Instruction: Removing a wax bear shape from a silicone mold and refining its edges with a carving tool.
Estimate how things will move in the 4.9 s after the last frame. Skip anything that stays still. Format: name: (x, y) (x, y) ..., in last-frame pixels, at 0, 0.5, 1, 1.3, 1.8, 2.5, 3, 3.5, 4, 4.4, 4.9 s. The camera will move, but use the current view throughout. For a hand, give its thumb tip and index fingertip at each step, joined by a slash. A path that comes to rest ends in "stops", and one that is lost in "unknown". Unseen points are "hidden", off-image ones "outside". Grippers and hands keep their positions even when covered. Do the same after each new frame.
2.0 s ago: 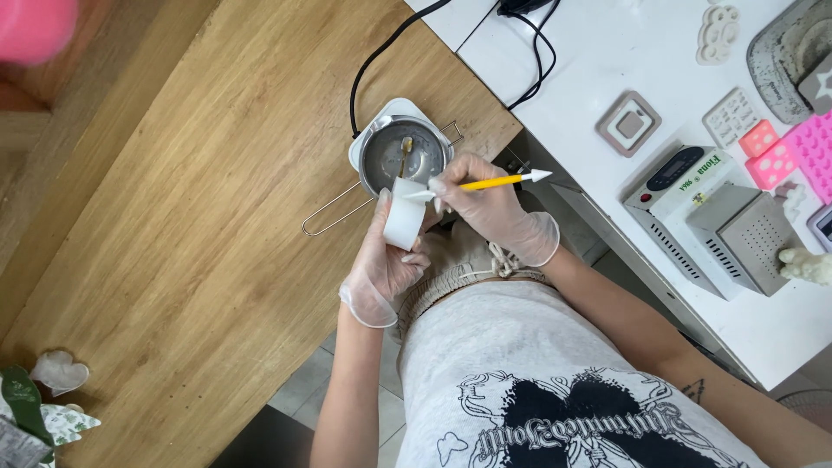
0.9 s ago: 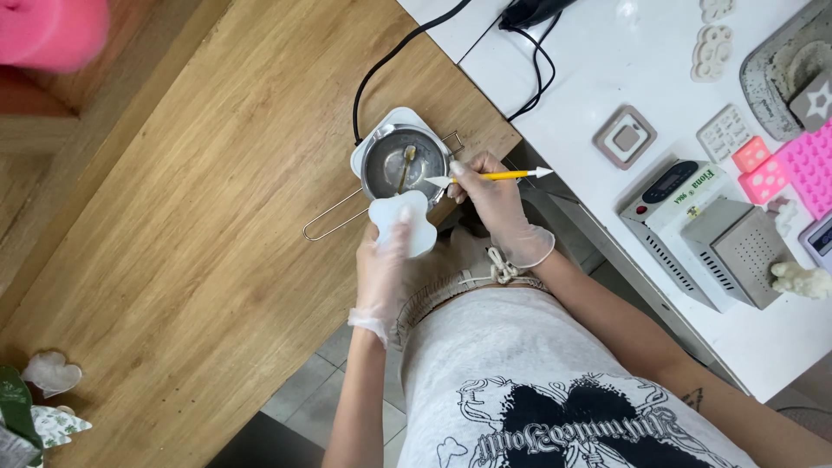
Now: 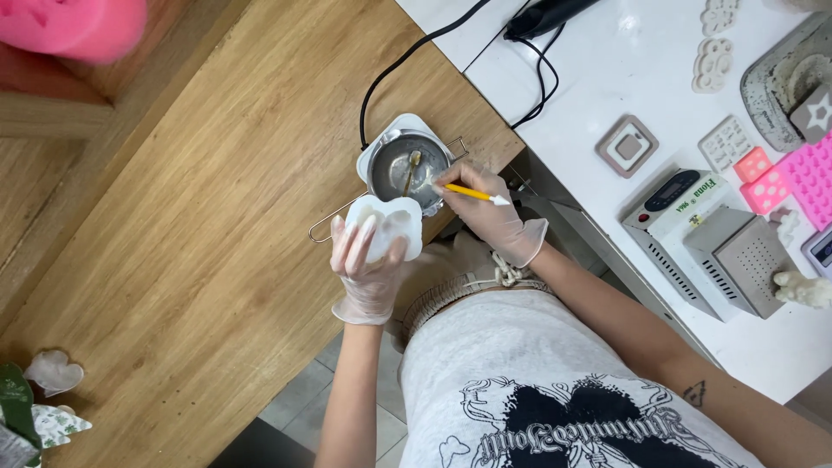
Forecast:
translucent white silicone mold: (385, 227) (380, 221) (378, 213) (376, 201) (385, 197) (471, 185) (792, 195) (794, 165) (757, 100) (788, 99) outside
yellow carving tool with white tips: (468, 192) (476, 198) (473, 183) (448, 178) (455, 168) (563, 218) (799, 278) outside outside outside (763, 327)
white wax bear: (803, 290) (803, 290) (803, 290) (803, 290) (803, 290) (803, 290) (803, 290) (803, 290) (803, 290) (803, 290) (775, 300)
left hand: (395, 226)/(398, 232) (398, 222)/(402, 229) (395, 212)/(395, 219) (394, 202)/(397, 208) (394, 201)/(397, 202) (460, 192)/(429, 168) (748, 192)/(702, 179) (751, 181)/(739, 169) (732, 94)/(717, 86) (756, 114)/(746, 80) (778, 150)/(788, 126)
right hand: (439, 189)/(437, 183) (459, 194)/(449, 193) (431, 199)/(427, 186) (415, 190)/(414, 183) (431, 183)/(434, 187) (529, 222)/(530, 212) (818, 269)/(792, 257) outside outside outside (733, 306)/(757, 307)

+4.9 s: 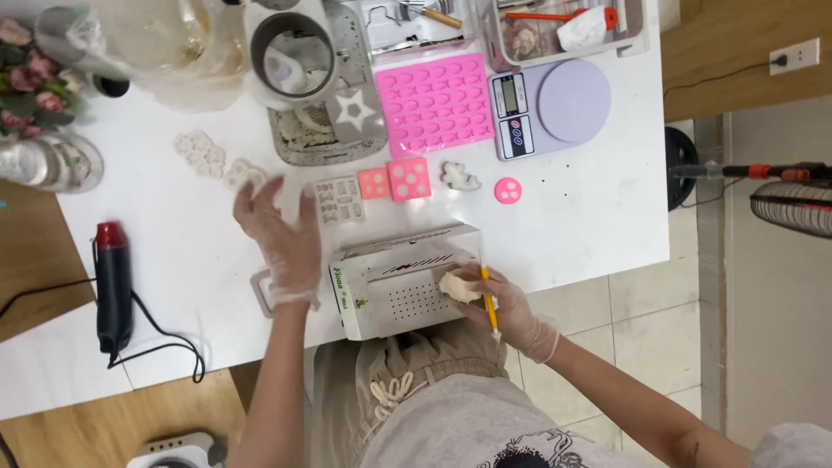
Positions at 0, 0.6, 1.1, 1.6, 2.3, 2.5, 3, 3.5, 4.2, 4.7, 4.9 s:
yellow carving tool with white tips: (489, 298) outside outside outside outside outside outside outside outside outside outside
white wax bear: (459, 287) (260, 458) outside outside outside outside outside outside outside outside outside
left hand: (310, 186)/(280, 174) (242, 447)/(274, 384) outside outside outside outside outside outside outside outside outside
right hand: (450, 309)/(466, 289) outside outside outside outside outside outside outside outside outside outside

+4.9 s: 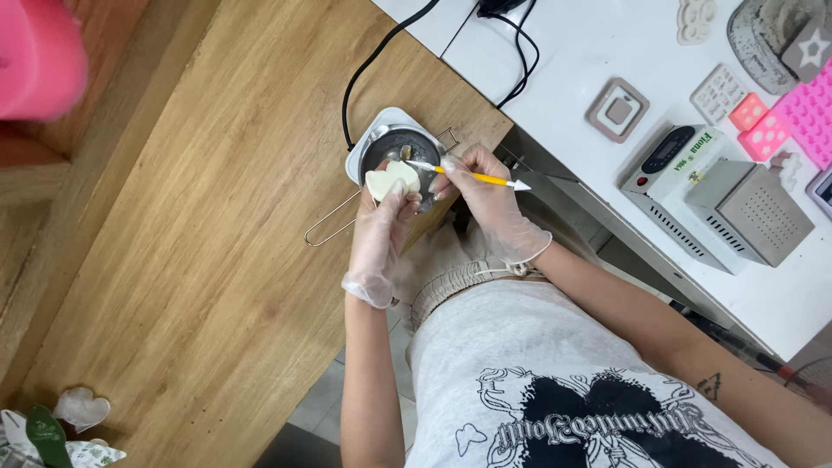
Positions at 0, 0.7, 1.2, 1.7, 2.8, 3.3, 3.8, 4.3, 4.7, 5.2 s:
yellow carving tool with white tips: (471, 175) (466, 203) (459, 218) (458, 213) (458, 219) (460, 208) (462, 221) (464, 214) (458, 211) (449, 201)
white wax bear: (393, 181) (388, 185) (379, 188) (387, 195) (388, 191) (399, 197) (397, 200) (391, 194) (391, 198) (390, 202)
left hand: (397, 180)/(385, 160) (355, 173)/(385, 175) (369, 176)/(364, 176) (366, 176)/(375, 177) (364, 184)/(383, 182) (373, 178)/(398, 183) (364, 180)/(403, 194) (366, 180)/(385, 182) (367, 182)/(391, 190) (364, 190)/(379, 189)
right hand: (445, 161)/(456, 174) (436, 186)/(444, 200) (428, 199)/(433, 214) (427, 195)/(435, 210) (430, 209)/(435, 218) (433, 197)/(437, 205) (433, 211)/(442, 221) (435, 202)/(443, 217) (433, 202)/(440, 213) (427, 191)/(433, 198)

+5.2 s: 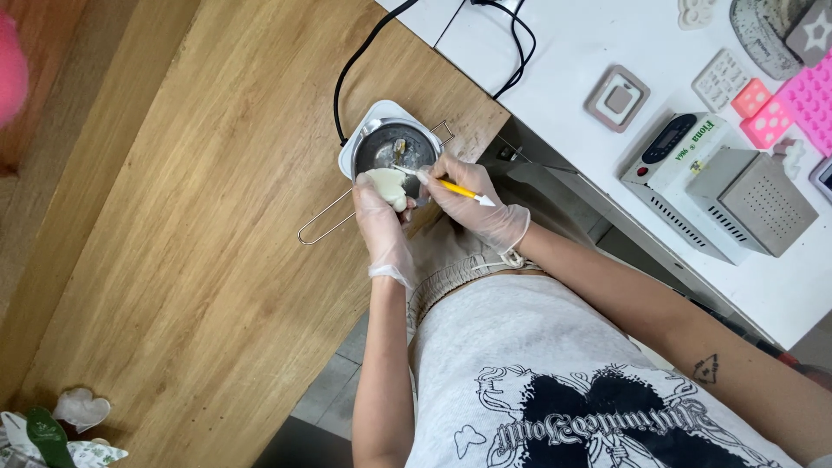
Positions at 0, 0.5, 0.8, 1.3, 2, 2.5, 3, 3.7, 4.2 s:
yellow carving tool with white tips: (447, 186) (451, 187) (456, 178) (457, 194) (457, 186) (457, 204) (453, 197) (456, 191) (465, 186)
left hand: (358, 174)/(374, 173) (356, 174)/(367, 168) (346, 163)/(377, 166) (351, 167)/(375, 204) (365, 164)/(391, 188) (367, 169)/(376, 173) (364, 177)/(363, 183) (364, 174)/(371, 178) (343, 168)/(369, 172)
right hand: (424, 176)/(431, 183) (426, 177)/(430, 190) (428, 162)/(433, 178) (426, 184)/(434, 194) (430, 174)/(441, 186) (425, 188)/(434, 199) (422, 186)/(431, 198) (429, 175)/(438, 191) (440, 169)/(449, 184)

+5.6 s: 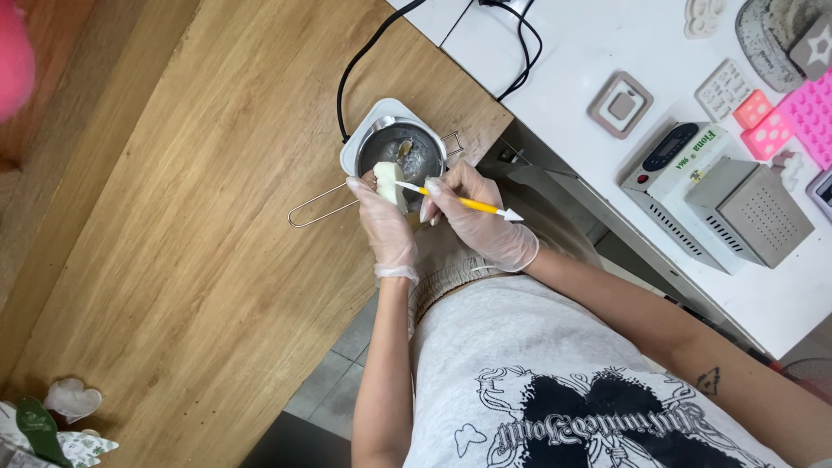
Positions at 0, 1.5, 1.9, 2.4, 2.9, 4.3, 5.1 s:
yellow carving tool with white tips: (459, 200) (453, 206) (460, 197) (460, 197) (460, 194) (463, 223) (468, 207)
white wax bear: (389, 185) (397, 192) (394, 194) (396, 193) (396, 198) (396, 204) (400, 204)
left hand: (352, 178)/(379, 164) (376, 166)/(395, 180) (382, 188)/(394, 181) (380, 187)/(395, 176) (391, 197)/(392, 173) (426, 215)/(393, 188) (429, 211)/(398, 184)
right hand: (431, 182)/(439, 201) (426, 193)/(433, 203) (434, 181)/(439, 200) (435, 180)/(441, 198) (437, 174)/(443, 194) (432, 206)/(442, 221) (436, 192)/(445, 212)

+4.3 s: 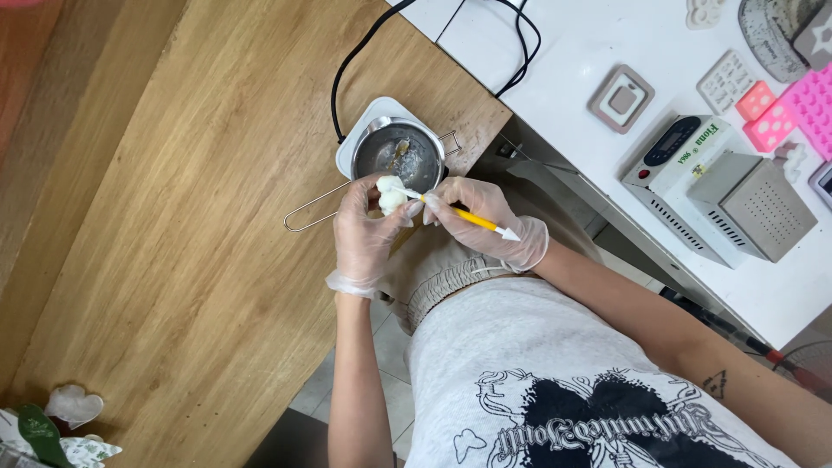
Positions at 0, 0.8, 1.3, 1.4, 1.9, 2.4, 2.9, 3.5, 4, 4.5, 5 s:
yellow carving tool with white tips: (462, 214) (466, 199) (478, 192) (477, 196) (449, 226) (444, 221) (455, 211) (439, 209) (441, 193) (448, 176) (467, 151)
white wax bear: (393, 196) (396, 196) (385, 186) (384, 184) (391, 185) (385, 183) (389, 185) (387, 185) (390, 188) (384, 185) (372, 178)
left hand: (424, 207)/(389, 180) (426, 203)/(394, 175) (360, 197)/(363, 162) (313, 193)/(362, 160) (340, 171)/(377, 155) (354, 170)/(377, 155) (363, 171)/(383, 155) (350, 175)/(379, 162) (355, 168)/(381, 160) (350, 170)/(370, 158) (329, 168)/(354, 148)
right hand: (430, 198)/(441, 213) (434, 183)/(444, 204) (451, 174)/(458, 191) (446, 179)/(454, 197) (417, 215)/(427, 224) (410, 208)/(423, 223) (420, 195)/(432, 215) (414, 195)/(424, 204) (418, 183)/(426, 190) (420, 157)/(429, 177) (440, 141)/(453, 156)

